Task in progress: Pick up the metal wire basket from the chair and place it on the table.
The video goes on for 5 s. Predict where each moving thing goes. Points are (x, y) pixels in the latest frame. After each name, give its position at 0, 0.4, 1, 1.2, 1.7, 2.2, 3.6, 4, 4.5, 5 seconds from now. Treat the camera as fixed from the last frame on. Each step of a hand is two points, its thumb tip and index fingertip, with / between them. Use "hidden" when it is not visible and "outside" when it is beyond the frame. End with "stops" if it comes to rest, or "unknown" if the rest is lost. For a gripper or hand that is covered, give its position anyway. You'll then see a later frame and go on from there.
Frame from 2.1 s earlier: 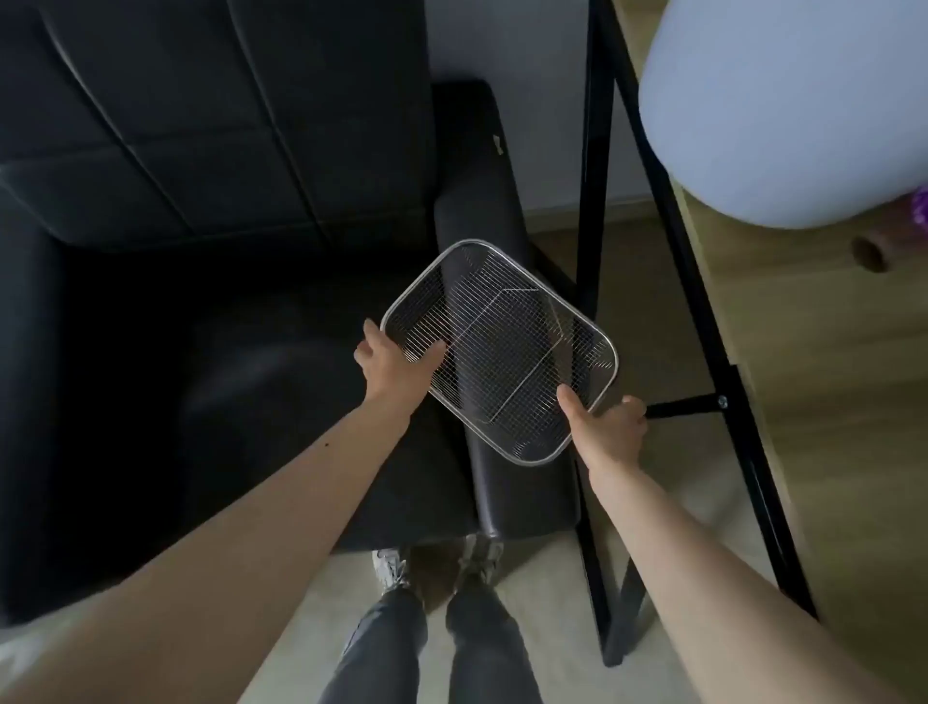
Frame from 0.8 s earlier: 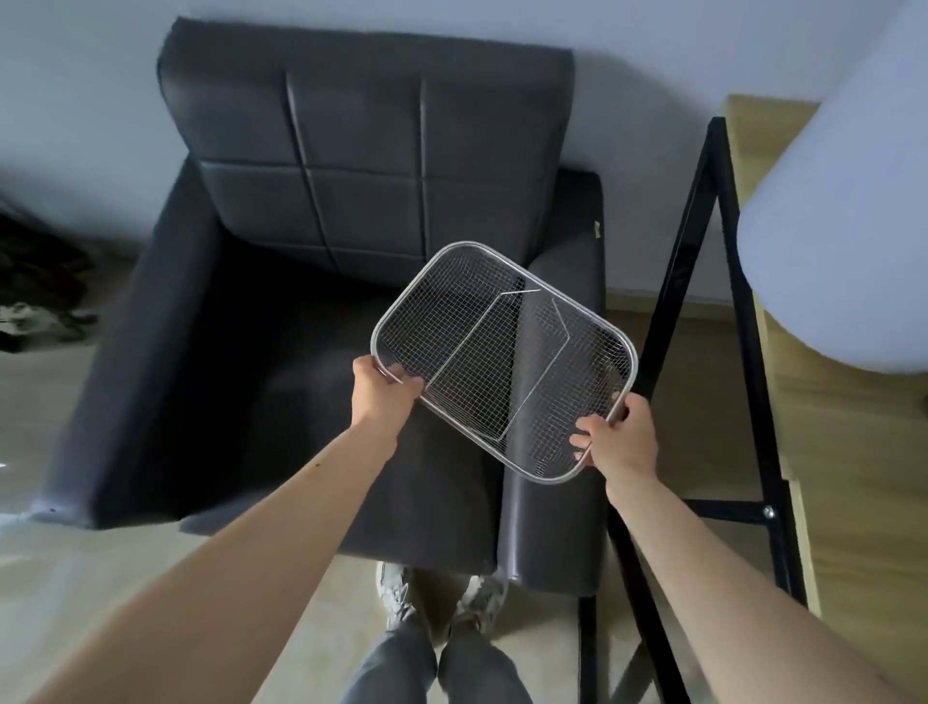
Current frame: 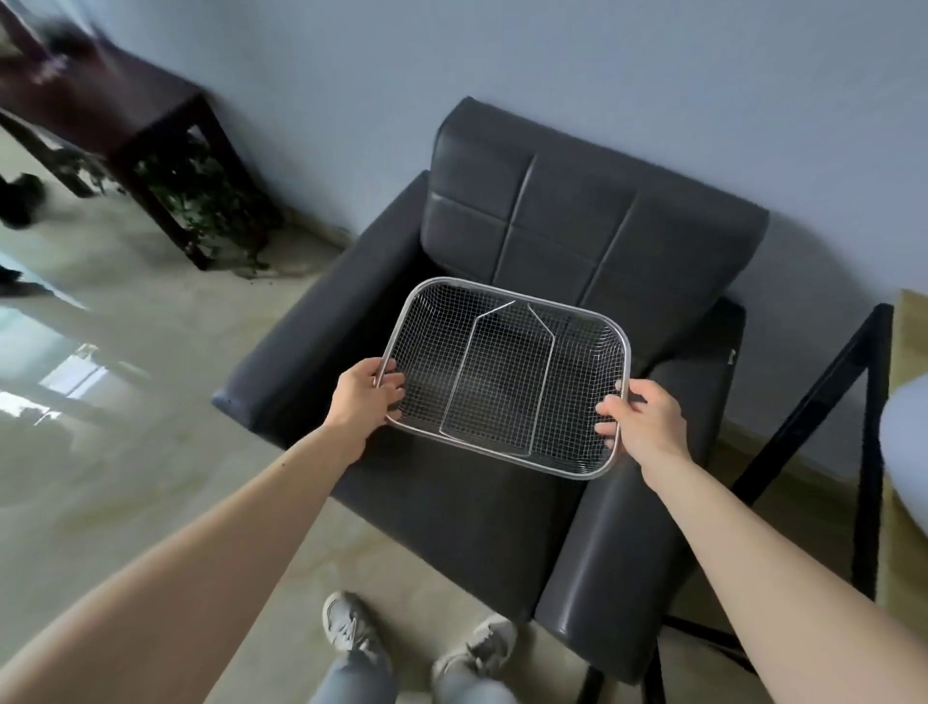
metal wire basket: (505, 377) (360, 357) (193, 301) (149, 278) (43, 239) outside outside outside outside (0, 52)
left hand: (396, 390)/(395, 367) (251, 380)/(250, 351) (88, 348)/(83, 322) (48, 331)/(41, 307) outside outside outside outside outside outside
right hand: (609, 398)/(613, 386) (464, 369)/(466, 369) (297, 288)/(300, 287) (253, 260)/(255, 258) (152, 223)/(161, 227) (86, 170)/(93, 176) outside (16, 56)/(19, 60) (13, 44)/(17, 50) (50, 66)/(50, 68)

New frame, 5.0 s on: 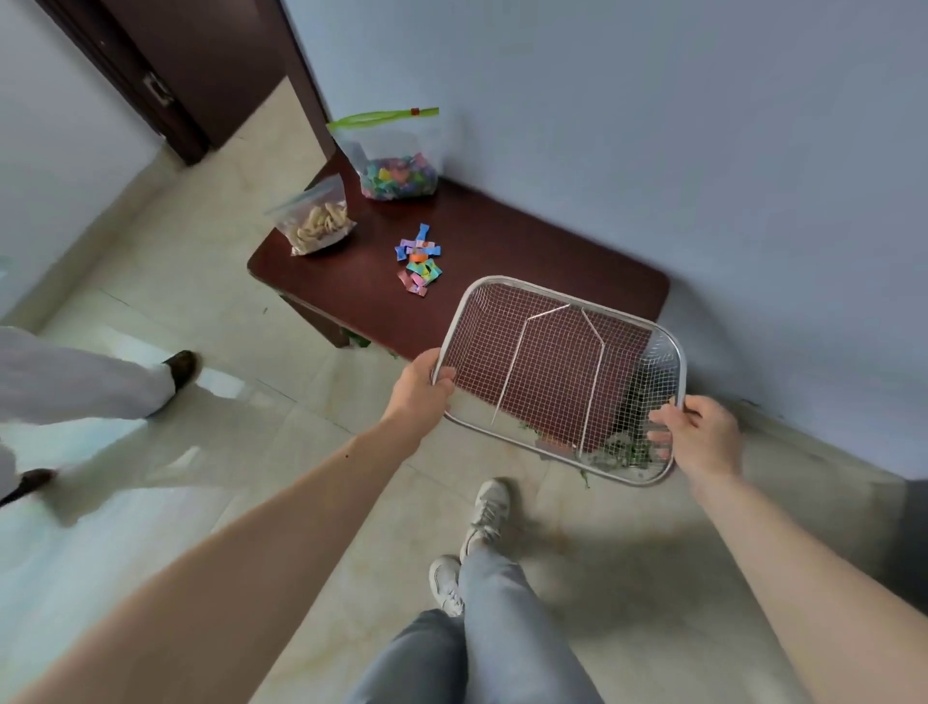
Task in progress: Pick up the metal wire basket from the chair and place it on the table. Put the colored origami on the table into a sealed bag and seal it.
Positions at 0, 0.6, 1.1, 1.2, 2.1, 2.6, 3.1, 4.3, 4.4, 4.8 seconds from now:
metal wire basket: (560, 379) (563, 339) (567, 319) stops
left hand: (448, 383)/(455, 356) (483, 315)/(472, 299) (505, 291)/(482, 265) (507, 290)/(486, 264) (515, 303)/(496, 276) (462, 288)/(436, 262) (368, 281)/(352, 255) (339, 113)/(337, 102) (345, 111)/(342, 103) (367, 128)/(370, 124)
right hand: (666, 407)/(661, 407) (628, 380)/(625, 382) (608, 370)/(615, 370) (609, 371)/(615, 374) (604, 355)/(634, 365) (539, 303)/(570, 299) (433, 282)/(460, 276) (399, 213)/(424, 216) (395, 215)/(420, 216) (391, 234)/(431, 237)

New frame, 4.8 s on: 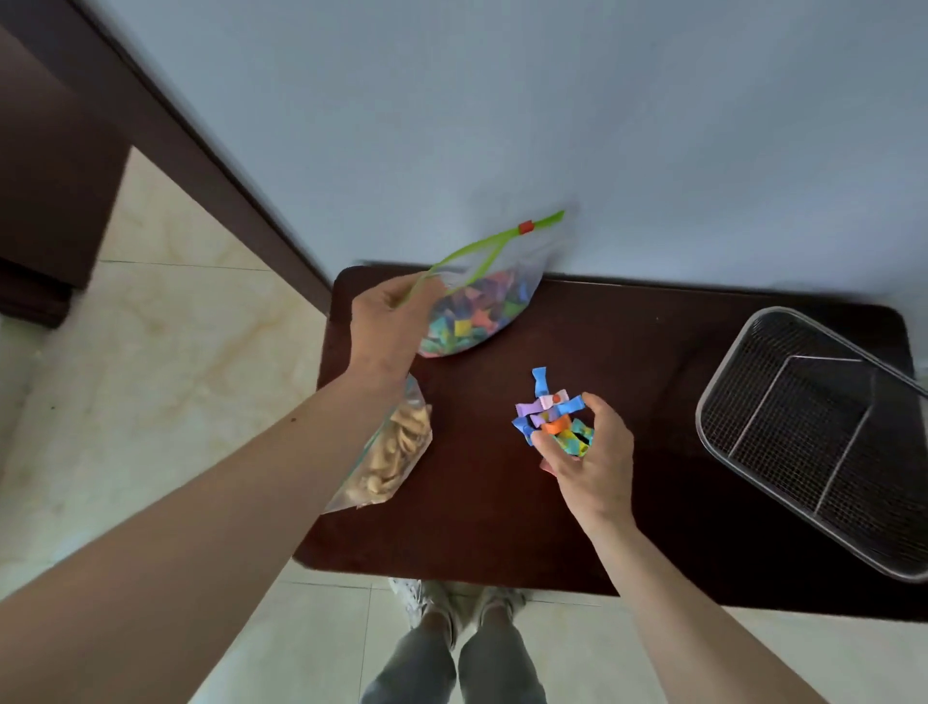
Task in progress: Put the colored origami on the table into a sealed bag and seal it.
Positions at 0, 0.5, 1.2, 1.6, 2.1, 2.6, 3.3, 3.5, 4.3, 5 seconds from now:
green-zip bag of origami: (481, 292) (506, 296) (545, 309) (543, 308) (534, 306) (520, 314) (522, 319) (526, 310) (548, 310) (560, 296)
blue, purple and orange origami bunch: (547, 408) (547, 408) (557, 406) (601, 402) (591, 326) (553, 289) (543, 307) (536, 306) hidden hidden
yellow, pink and teal origami bunch: (568, 447) (568, 447) (568, 447) (568, 447) (568, 447) (568, 447) (568, 447) (568, 447) (568, 447) (561, 427)
left hand: (441, 283)/(447, 278) (469, 274)/(473, 266) (519, 300)/(519, 292) (506, 303)/(509, 274) (512, 333)/(505, 282) (527, 348)/(523, 287) (520, 341)/(514, 282) (525, 325)/(520, 275) (528, 315)/(520, 270) (544, 318)/(528, 274)
right hand: (529, 428)/(576, 394) (492, 430)/(527, 377) (551, 399)/(551, 388) (596, 383)/(595, 375) (609, 285)/(607, 285) (567, 252)/(573, 248) (576, 269)/(545, 264) (564, 246)/(520, 254) (593, 406)/(596, 388) (530, 423)/(562, 411)

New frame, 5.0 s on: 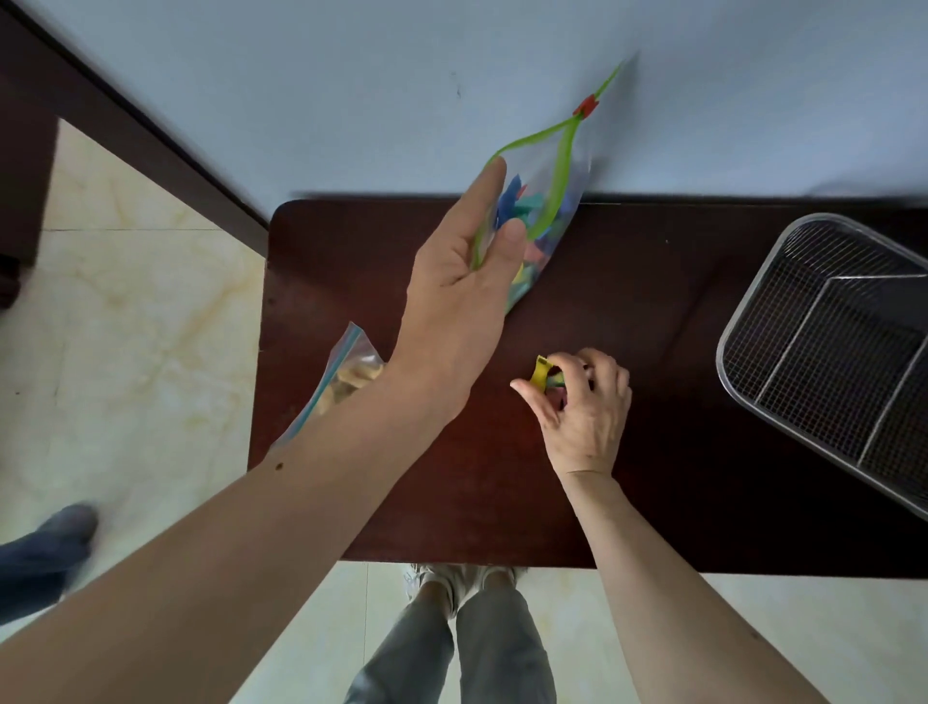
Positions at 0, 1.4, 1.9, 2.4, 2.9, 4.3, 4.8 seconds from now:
green-zip bag of origami: (539, 210) (524, 212) (485, 233) (500, 238) (489, 231) (548, 235) (521, 241)
yellow, pink and teal origami bunch: (552, 380) (609, 152) hidden hidden hidden hidden hidden
left hand: (512, 233)/(491, 176) (509, 280)/(488, 201) (510, 282)/(492, 190) (491, 294)/(486, 190) (457, 259)/(473, 204) (550, 188)/(557, 193) (410, 220)/(417, 212)
right hand: (515, 378)/(553, 362) (644, 102)/(612, 148) unknown

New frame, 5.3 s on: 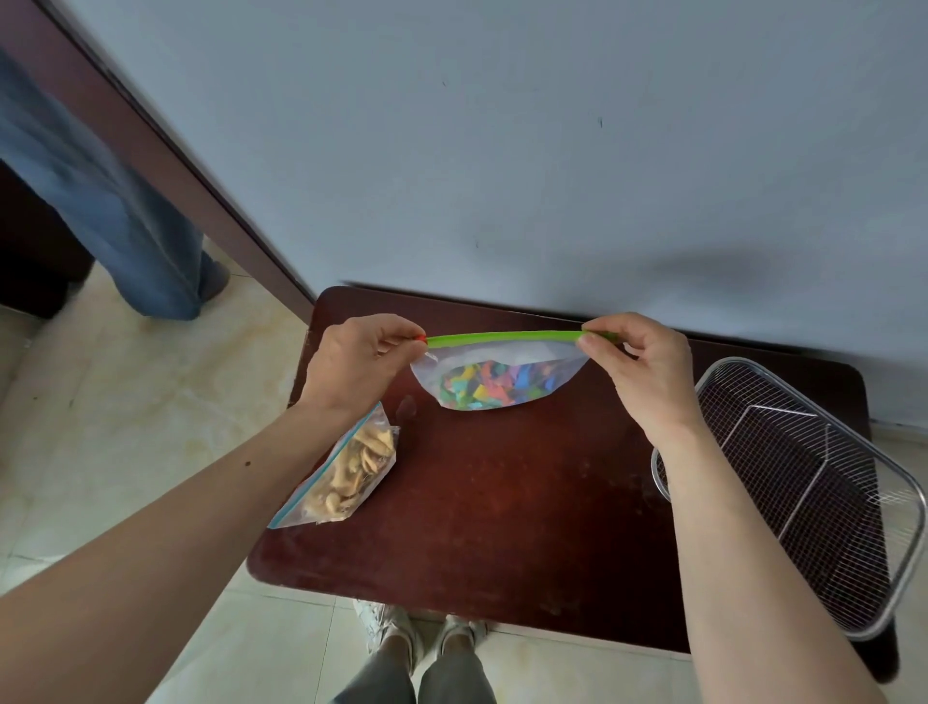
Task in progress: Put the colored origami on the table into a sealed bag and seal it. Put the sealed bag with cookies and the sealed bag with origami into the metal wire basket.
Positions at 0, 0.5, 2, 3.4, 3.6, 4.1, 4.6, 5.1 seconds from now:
green-zip bag of origami: (497, 370) (496, 367) (800, 442) (797, 449) stops
blue-zip bag of cookies: (348, 472) (348, 472) (348, 472) (348, 472) (348, 472) (348, 472) (290, 476) (443, 455)
left hand: (421, 342)/(426, 337) (424, 337)/(425, 334) (830, 390)/(823, 385) (508, 390)/(507, 366) (414, 396)/(412, 361) (329, 484)/(311, 431) (319, 466)/(317, 460) (418, 439)/(419, 437)
right hand: (583, 336)/(580, 327) (575, 332)/(573, 326) outside (615, 395)/(635, 364) (500, 395)/(513, 359) (364, 424)/(358, 381) (387, 413)/(384, 416) (503, 419)/(497, 423)

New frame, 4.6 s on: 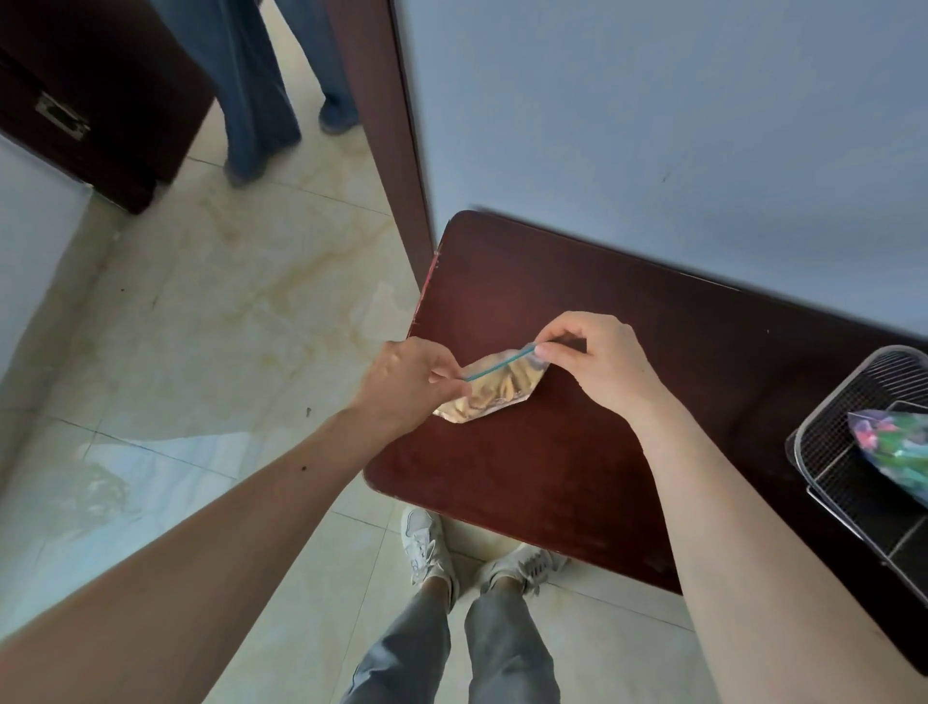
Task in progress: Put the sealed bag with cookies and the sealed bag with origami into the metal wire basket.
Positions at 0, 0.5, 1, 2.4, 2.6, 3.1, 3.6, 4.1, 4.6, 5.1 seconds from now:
metal wire basket: (879, 472) (879, 472) (879, 472) (879, 472) (879, 472) (885, 460) (794, 394) (769, 384) (737, 364) (713, 343)
blue-zip bag of cookies: (490, 385) (591, 388) (804, 457) (845, 479) stops
left hand: (469, 387)/(462, 381) (577, 375)/(574, 374) (862, 430)/(864, 437) (859, 476)/(825, 395) (825, 467)/(771, 394) (785, 449)/(780, 423) (701, 414)/(695, 396) (693, 409)/(683, 389) (654, 413)/(635, 380) (628, 386)/(606, 353)
right hand: (541, 345)/(535, 348) (668, 370)/(659, 373) outside outside outside outside (868, 511)/(891, 507) (866, 487)/(865, 483) (842, 471)/(847, 446) (811, 442)/(822, 419)

